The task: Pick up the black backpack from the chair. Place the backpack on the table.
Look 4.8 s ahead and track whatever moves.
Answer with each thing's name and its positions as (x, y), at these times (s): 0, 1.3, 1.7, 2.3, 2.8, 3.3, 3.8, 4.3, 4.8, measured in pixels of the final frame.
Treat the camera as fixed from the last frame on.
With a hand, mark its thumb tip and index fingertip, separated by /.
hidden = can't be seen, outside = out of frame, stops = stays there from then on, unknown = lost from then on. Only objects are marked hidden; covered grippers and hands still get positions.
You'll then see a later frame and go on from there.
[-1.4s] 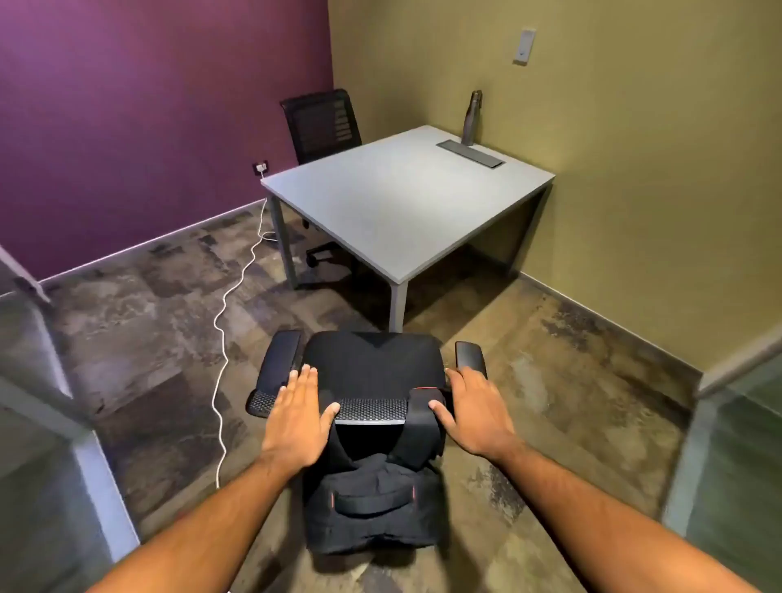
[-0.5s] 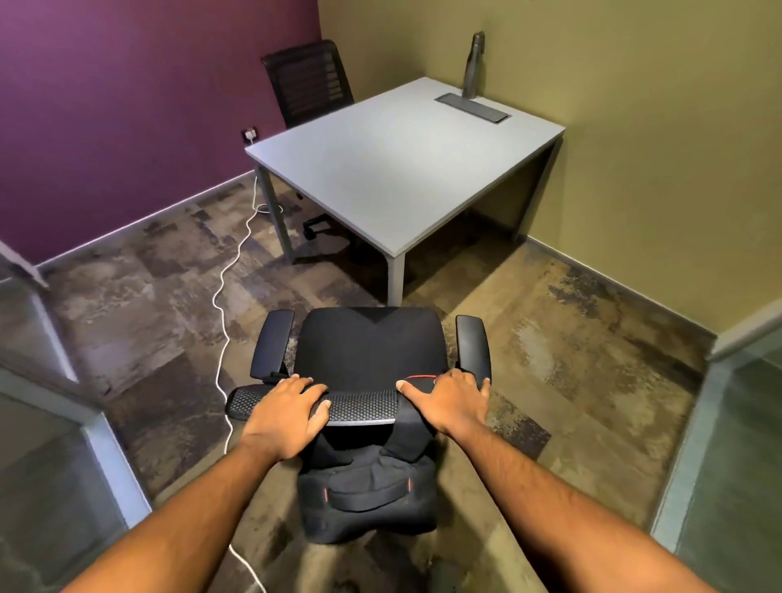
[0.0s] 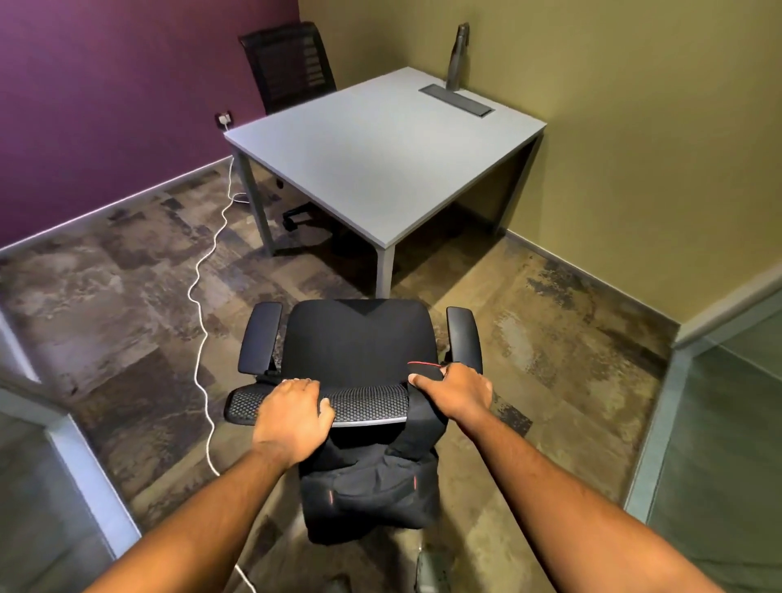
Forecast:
black Lenovo backpack: (370, 487) (337, 495) (344, 483) (338, 489) (343, 513) (316, 524) (353, 551) (434, 536) (536, 513)
left hand: (325, 401)/(313, 401) (323, 395)/(307, 406) (324, 393)/(308, 402) (321, 384)/(309, 389) (258, 374)/(246, 368) (245, 433)/(248, 446) (332, 525)/(344, 507) (443, 520)/(440, 495) (571, 484)/(554, 461)
right hand: (408, 371)/(431, 389) (461, 457)/(461, 453) (368, 454)/(366, 459) (334, 460)/(352, 484) (313, 461)/(324, 487) (298, 503)/(323, 524) (343, 539)/(352, 528) (442, 523)/(458, 513) (583, 486)/(576, 469)

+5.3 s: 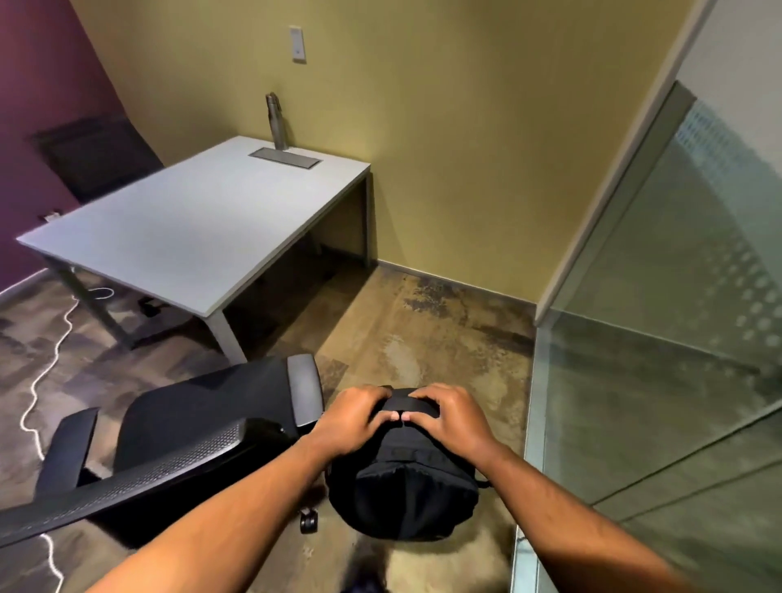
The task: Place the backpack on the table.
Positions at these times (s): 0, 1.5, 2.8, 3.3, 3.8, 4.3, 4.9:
black Lenovo backpack: (402, 474) (448, 202) (370, 101) (342, 88) (316, 86) (321, 91) (324, 100)
left hand: (400, 408)/(391, 400) (432, 166)/(432, 160) (351, 60)/(348, 64) (324, 47)/(321, 51) (308, 47)/(308, 48) (319, 53)/(319, 54) (325, 64)/(325, 63)
right hand: (402, 413)/(411, 395) (441, 164)/(445, 160) (356, 60)/(359, 59) (327, 46)/(331, 47) (311, 44)/(316, 48) (322, 53)/(327, 55) (330, 68)/(334, 62)

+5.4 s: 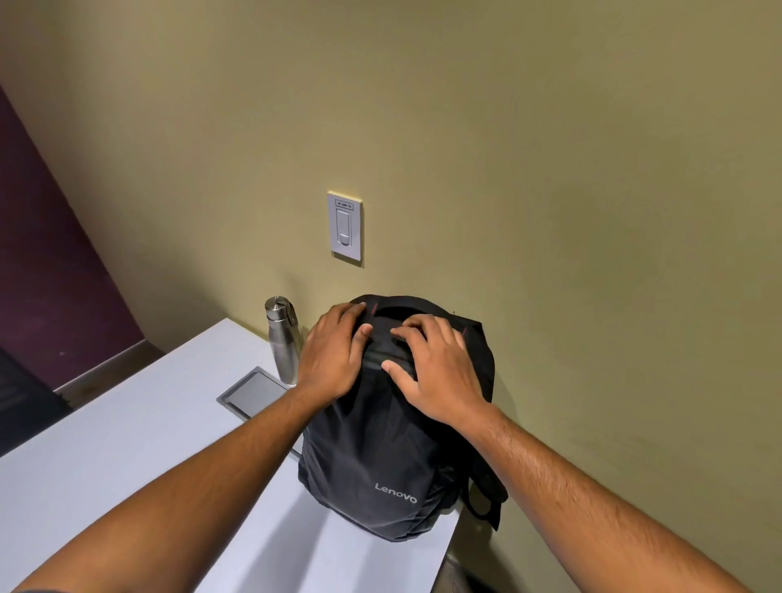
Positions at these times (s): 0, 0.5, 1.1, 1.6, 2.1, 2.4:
black Lenovo backpack: (393, 425) (392, 418) (399, 395) (405, 390) (405, 400) (411, 415)
left hand: (366, 322)/(361, 304) (297, 425)/(324, 457) (321, 414)/(351, 463) (330, 394)/(355, 441) (358, 393)/(331, 391) (376, 431)/(346, 396)
right hand: (385, 361)/(398, 331) (380, 382)/(400, 327) (391, 363)/(409, 311) (399, 355)/(408, 320) (413, 380)/(426, 315) (427, 437)/(437, 362)

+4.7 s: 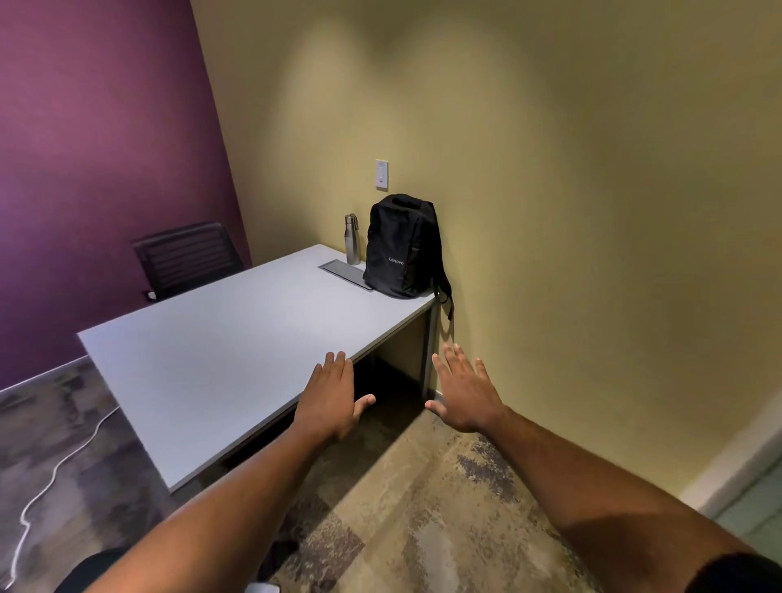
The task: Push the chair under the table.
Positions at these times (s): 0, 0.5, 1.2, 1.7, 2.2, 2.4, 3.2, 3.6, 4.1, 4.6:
black mesh office chair with armrests: (104, 575) (104, 575) (104, 575) (104, 575) (104, 575) (104, 575) outside outside outside outside
left hand: (372, 392)/(349, 355) (305, 520)/(291, 458) outside outside outside outside outside unknown
right hand: (425, 400)/(437, 350) (384, 515)/(410, 446) outside outside outside outside unknown

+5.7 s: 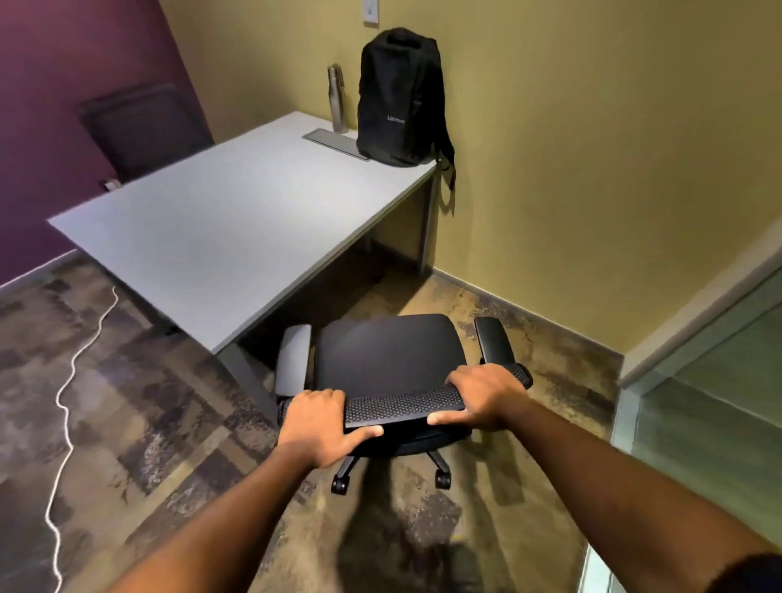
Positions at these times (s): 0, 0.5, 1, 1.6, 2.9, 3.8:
black mesh office chair with armrests: (393, 389) (396, 350) (389, 316) (391, 290) (368, 274) (361, 273)
left hand: (383, 429)/(339, 415) (438, 335)/(394, 339) (433, 271)/(394, 279) (446, 222)/(412, 240) (389, 202)/(366, 217) (385, 201)/(362, 214)
right hand: (425, 420)/(453, 387) (467, 318)/(472, 299) (454, 252)/(447, 242) (455, 201)/(438, 201) (404, 186)/(394, 186) (402, 180)/(394, 187)

